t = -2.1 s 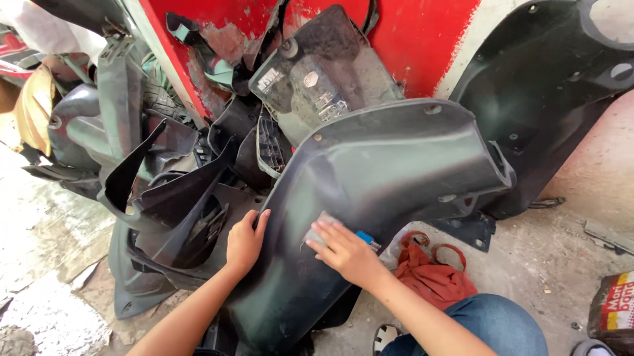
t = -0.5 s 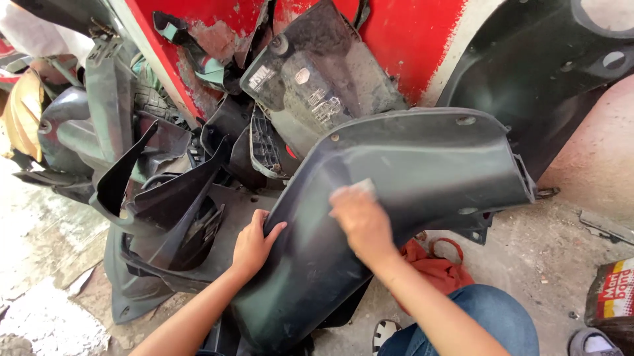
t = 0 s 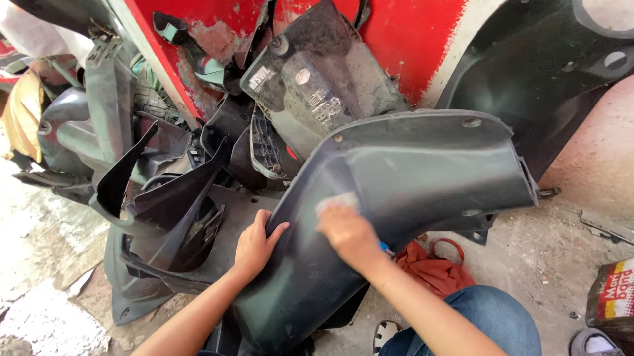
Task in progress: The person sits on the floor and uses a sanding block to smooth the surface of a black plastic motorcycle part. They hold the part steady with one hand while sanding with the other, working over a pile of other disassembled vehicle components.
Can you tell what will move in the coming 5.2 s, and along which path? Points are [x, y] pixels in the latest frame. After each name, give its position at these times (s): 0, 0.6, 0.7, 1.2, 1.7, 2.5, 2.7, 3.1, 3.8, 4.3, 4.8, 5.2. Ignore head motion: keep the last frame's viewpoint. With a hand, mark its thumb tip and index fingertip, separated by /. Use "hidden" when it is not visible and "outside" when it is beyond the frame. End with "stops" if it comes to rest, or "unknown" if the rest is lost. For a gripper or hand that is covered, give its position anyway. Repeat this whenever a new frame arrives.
curved black plastic motorcycle panel with flag sticker: [364, 204] [367, 207] [367, 207] [366, 206] [369, 211] [367, 209] [368, 207] [372, 212] stops
small grey sanding block: [338, 205] [359, 186] [358, 188] [367, 185] [337, 204] [344, 193] [365, 175] [361, 176] [368, 167] [348, 183] [327, 203] [327, 200]
left hand: [286, 225]/[267, 218] [289, 228]/[271, 219] [289, 227]/[270, 219] [289, 228]/[270, 220] [291, 230]/[272, 220] [290, 231]/[272, 217] [291, 232]/[272, 218] [292, 236]/[273, 221] stops
right hand: [327, 225]/[328, 210] [336, 206]/[340, 192] [337, 204]/[343, 188] [360, 207]/[353, 184] [338, 223]/[334, 203] [347, 209]/[337, 187] [357, 197]/[347, 176] [355, 196]/[344, 177] [360, 188]/[349, 177] [345, 204]/[334, 193] [329, 221]/[318, 212] [330, 217]/[319, 207]

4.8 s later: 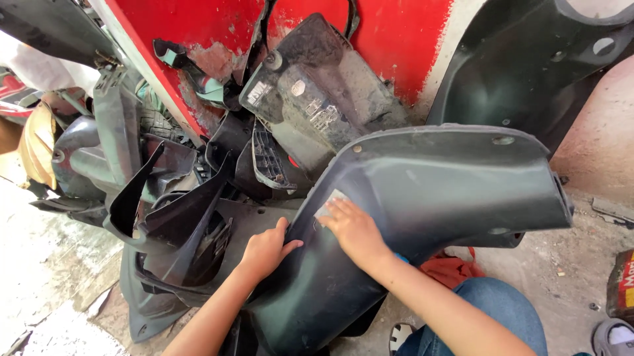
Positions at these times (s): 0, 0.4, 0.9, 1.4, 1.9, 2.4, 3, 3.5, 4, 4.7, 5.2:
curved black plastic motorcycle panel with flag sticker: [379, 217] [378, 216] [379, 217] [381, 219] [373, 214] [375, 216] [374, 216] [366, 210] [363, 206] [362, 207] [369, 211]
small grey sanding block: [332, 206] [331, 203] [344, 188] [371, 174] [358, 185] [353, 180] [360, 181] [346, 198] [368, 183] [360, 188] [379, 163]
right hand: [335, 223]/[323, 216] [335, 219]/[324, 211] [343, 205]/[333, 198] [363, 195]/[352, 186] [355, 205]/[345, 191] [354, 195]/[343, 185] [356, 201]/[345, 187] [349, 216]/[337, 200] [364, 203]/[352, 185] [359, 203]/[349, 189] [376, 183]/[365, 168]

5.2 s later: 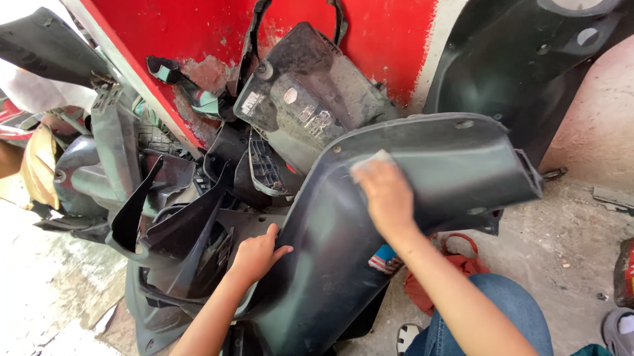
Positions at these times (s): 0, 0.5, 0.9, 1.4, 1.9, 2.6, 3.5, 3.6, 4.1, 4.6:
small grey sanding block: [371, 165] [356, 177] [349, 186] [353, 191] [347, 193] [374, 173] [380, 169] [396, 160] [370, 175] [362, 190]
right hand: [368, 184]/[356, 171] [354, 194]/[342, 181] [349, 206]/[338, 193] [347, 210]/[341, 190] [336, 210]/[336, 196] [357, 189]/[365, 173] [361, 187]/[363, 172] [372, 178]/[377, 162] [354, 189]/[357, 178] [353, 204]/[352, 194]

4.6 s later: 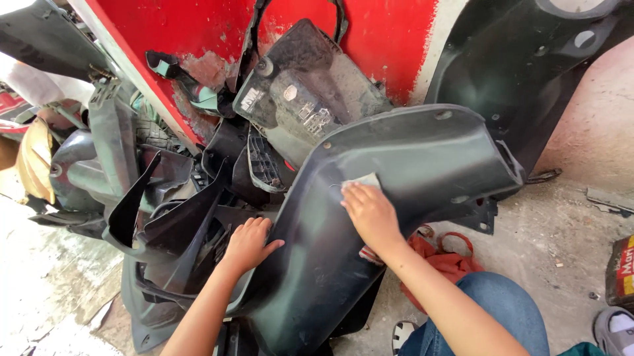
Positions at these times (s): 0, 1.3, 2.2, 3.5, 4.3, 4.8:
curved black plastic motorcycle panel with flag sticker: [356, 207] [348, 203] stops
small grey sanding block: [361, 187] [402, 156] [417, 149] [369, 175] [369, 182] [415, 148]
right hand: [351, 201]/[350, 191] [379, 176]/[376, 165] [391, 165]/[391, 153] [364, 194]/[352, 179] [363, 199]/[352, 188] [399, 168]/[390, 154]

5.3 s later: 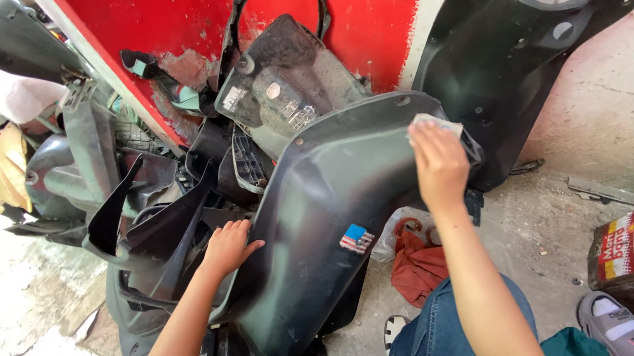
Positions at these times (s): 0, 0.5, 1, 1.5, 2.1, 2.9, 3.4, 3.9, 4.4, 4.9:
curved black plastic motorcycle panel with flag sticker: [331, 200] [329, 201] [324, 200] [326, 200] [322, 199] [324, 200] [323, 198] stops
small grey sanding block: [437, 129] [399, 149] [361, 178] [354, 181] [350, 188] [310, 240] [314, 236] [350, 191] [361, 184] [377, 173]
right hand: [411, 141]/[410, 128] [383, 169]/[376, 159] [360, 195]/[347, 186] [353, 199]/[340, 188] [346, 212]/[335, 193] [313, 254]/[301, 246] [314, 255]/[304, 249] [344, 217]/[334, 196] [357, 204]/[346, 191] [375, 190]/[364, 175]

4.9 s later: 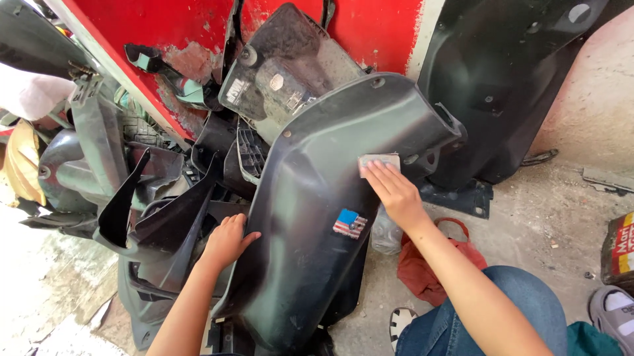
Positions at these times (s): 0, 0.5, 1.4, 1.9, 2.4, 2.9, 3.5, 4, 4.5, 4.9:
curved black plastic motorcycle panel with flag sticker: [322, 188] [322, 190] [327, 190] [328, 190] [336, 192] [342, 194] [352, 195] [353, 197] stops
small grey sanding block: [379, 165] [381, 165] [337, 206] [321, 220] [309, 240] [303, 243] [312, 201] [320, 195] [309, 216] [325, 190]
left hand: [259, 236]/[242, 225] [259, 236]/[242, 225] [261, 236]/[246, 222] [261, 234]/[251, 219] [266, 234]/[254, 218] [270, 236]/[256, 226] [274, 236]/[261, 225] stops
right hand: [377, 183]/[366, 168] [375, 186]/[364, 173] [340, 225]/[327, 210] [327, 240]/[315, 229] [313, 255]/[306, 248] [310, 257]/[296, 246] [313, 228]/[301, 218] [323, 216]/[311, 203] [315, 236]/[306, 226] [330, 212]/[319, 200]

